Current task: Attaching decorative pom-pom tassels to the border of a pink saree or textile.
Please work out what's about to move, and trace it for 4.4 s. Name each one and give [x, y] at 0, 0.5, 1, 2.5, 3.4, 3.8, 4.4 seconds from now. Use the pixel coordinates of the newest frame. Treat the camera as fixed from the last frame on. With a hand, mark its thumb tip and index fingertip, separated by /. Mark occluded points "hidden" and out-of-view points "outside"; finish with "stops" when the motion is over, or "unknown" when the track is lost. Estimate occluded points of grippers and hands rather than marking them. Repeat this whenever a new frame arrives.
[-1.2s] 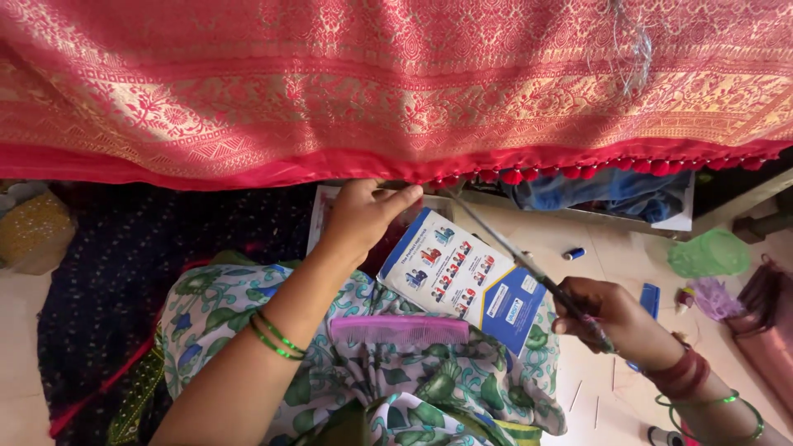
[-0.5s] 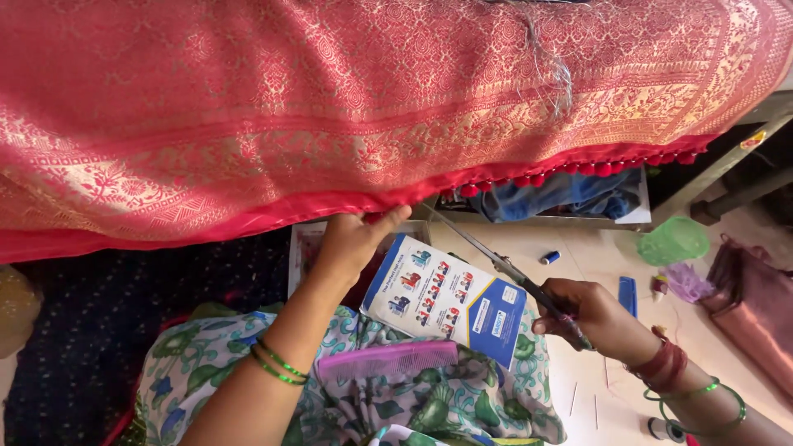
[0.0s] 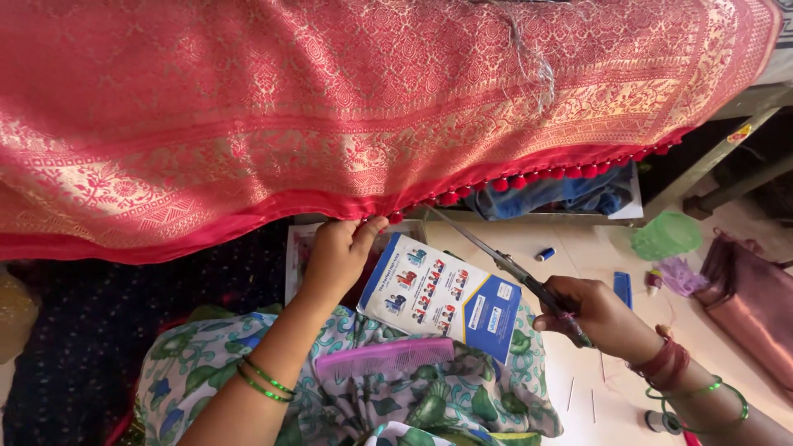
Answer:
large black-handled scissors: [520, 275] [525, 276] [522, 276] [443, 241] [464, 275] [474, 336] [478, 342]
left hand: [382, 220]/[371, 231] [360, 214]/[363, 205] [373, 215]/[379, 207] [377, 239]/[388, 240] [364, 244]/[351, 221] [379, 213]/[389, 214] [356, 207]/[364, 220]
right hand: [535, 327]/[557, 319] [539, 329]/[560, 318] [537, 328]/[561, 317] [495, 293]/[511, 246] [498, 312]/[510, 292] [515, 364]/[500, 343] [451, 277]/[452, 257]

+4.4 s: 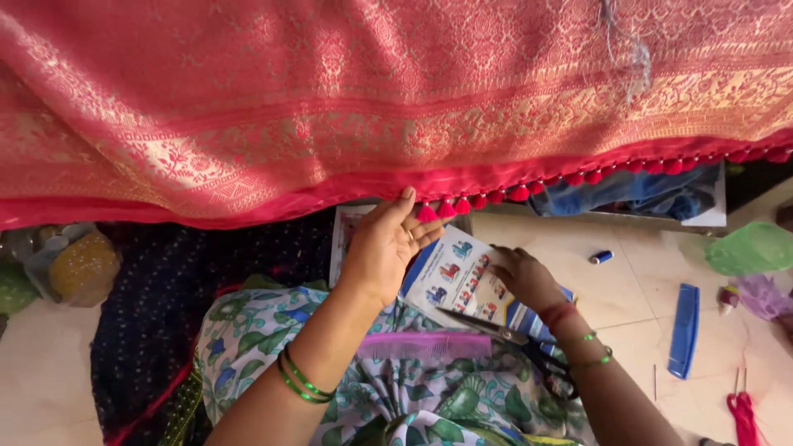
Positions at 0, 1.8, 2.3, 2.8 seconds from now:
right hand: [493, 271]/[496, 250] [505, 291]/[516, 271] [505, 292]/[518, 270] [593, 192]/[591, 177]

